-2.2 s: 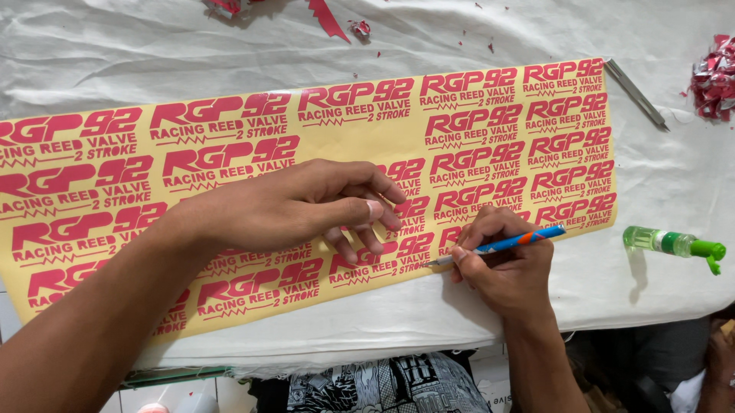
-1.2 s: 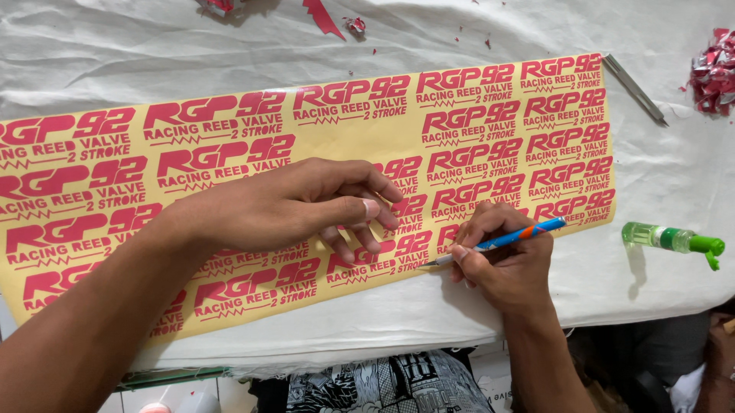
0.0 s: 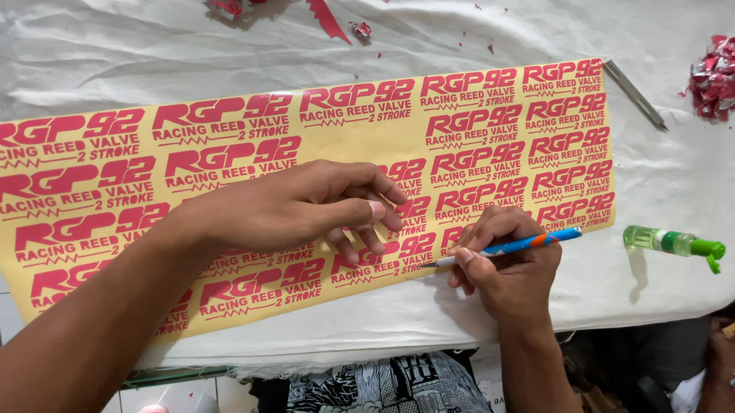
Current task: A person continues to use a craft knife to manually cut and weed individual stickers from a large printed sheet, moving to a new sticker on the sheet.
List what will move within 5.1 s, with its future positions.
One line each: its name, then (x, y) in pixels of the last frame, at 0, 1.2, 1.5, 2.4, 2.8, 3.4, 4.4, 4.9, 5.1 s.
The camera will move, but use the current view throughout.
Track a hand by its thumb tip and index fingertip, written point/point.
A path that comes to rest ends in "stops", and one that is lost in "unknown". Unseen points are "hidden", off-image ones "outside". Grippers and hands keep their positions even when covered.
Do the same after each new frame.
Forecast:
blue craft knife: (501, 249) (475, 241) (474, 240) (456, 244) (456, 244) (454, 244) (482, 239) stops
left hand: (384, 208)/(403, 218) (383, 209)/(401, 222) (384, 210)/(401, 220) (381, 211)/(399, 219) (383, 212)/(400, 220) (382, 210)/(400, 220) (385, 221)/(399, 213) (379, 244)/(392, 231) (384, 242)/(394, 228)
right hand: (453, 245)/(478, 249) (431, 240)/(453, 243) (430, 242)/(453, 245) (412, 242)/(434, 248) (410, 243)/(433, 248) (409, 244)/(427, 249) (438, 231)/(460, 236) stops

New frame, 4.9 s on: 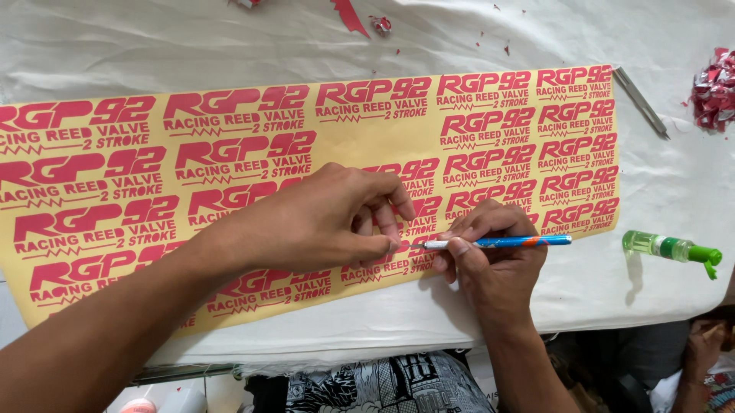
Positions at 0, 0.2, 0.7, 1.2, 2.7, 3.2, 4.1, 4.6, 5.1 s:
blue craft knife: (494, 242) (496, 247) (487, 247) (487, 241) (444, 243) (442, 241) (440, 244) (487, 241) (486, 241)
left hand: (393, 244)/(405, 231) (399, 242)/(408, 228) (394, 186)/(404, 184) (394, 184)/(402, 185) (389, 183)/(400, 186) (389, 182)/(401, 186) (388, 182)/(401, 187) (396, 200)/(403, 205) (387, 237)/(398, 216)
right hand: (452, 235)/(473, 239) (452, 236)/(474, 243) (443, 234)/(465, 245) (446, 232)/(465, 240) (404, 237)/(424, 242) (399, 239)/(419, 244) (397, 243)/(415, 248) (447, 234)/(465, 237) (444, 229)/(465, 236)

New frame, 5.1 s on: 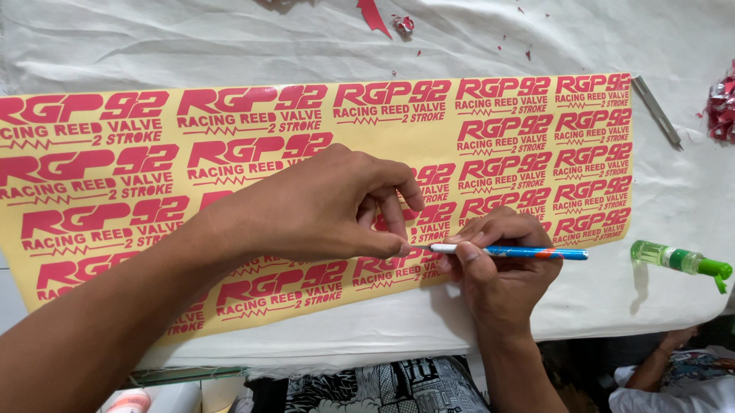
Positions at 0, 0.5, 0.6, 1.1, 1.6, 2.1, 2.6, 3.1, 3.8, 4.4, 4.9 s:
blue craft knife: (503, 251) (506, 272) (477, 285) (446, 281) (440, 281) (468, 272) (498, 253) (542, 223) (520, 213) (528, 216) (533, 205)
left hand: (403, 245)/(413, 222) (405, 240)/(415, 221) (410, 237)/(416, 219) (413, 210)/(415, 210) (411, 209)/(413, 208) (407, 205)/(411, 208) (407, 235)/(413, 214) (404, 222)/(417, 208) (416, 197)/(422, 201) (414, 198)/(419, 200) (414, 285)/(429, 259)
right hand: (459, 238)/(481, 245) (466, 261)/(483, 265) (439, 275)/(458, 282) (401, 269)/(419, 281) (394, 269)/(414, 279) (430, 270)/(449, 268) (465, 239)/(484, 244) (504, 212)/(523, 217) (481, 202)/(498, 210) (492, 205)/(509, 210) (498, 197)/(514, 202)

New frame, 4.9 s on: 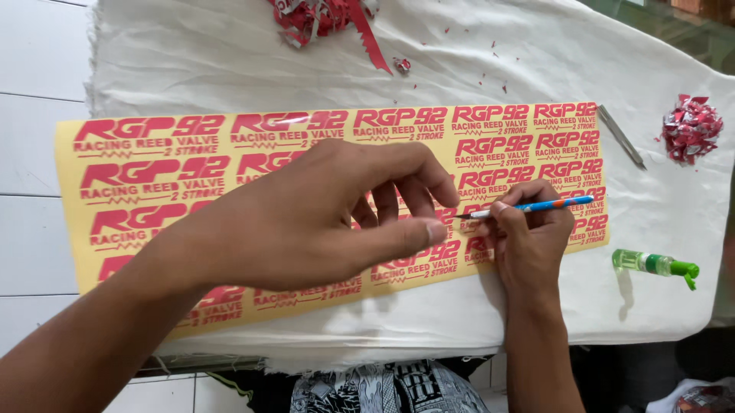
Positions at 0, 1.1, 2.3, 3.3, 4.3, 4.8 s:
blue craft knife: (525, 208) (538, 109) (508, 110) (491, 145) (494, 154) (696, 97)
yellow sticker sheet with red logos: (364, 206) (405, 201) (469, 177) stops
left hand: (437, 232)/(445, 221) (342, 205)/(354, 207) (381, 153)/(396, 139) (380, 154)/(398, 147) (380, 172)/(398, 162) (346, 172)/(371, 162)
right hand: (495, 203)/(509, 206) (514, 101)/(526, 104) (471, 109)/(487, 111) (452, 150)/(471, 148) (459, 161)/(475, 158) (663, 90)/(683, 83)

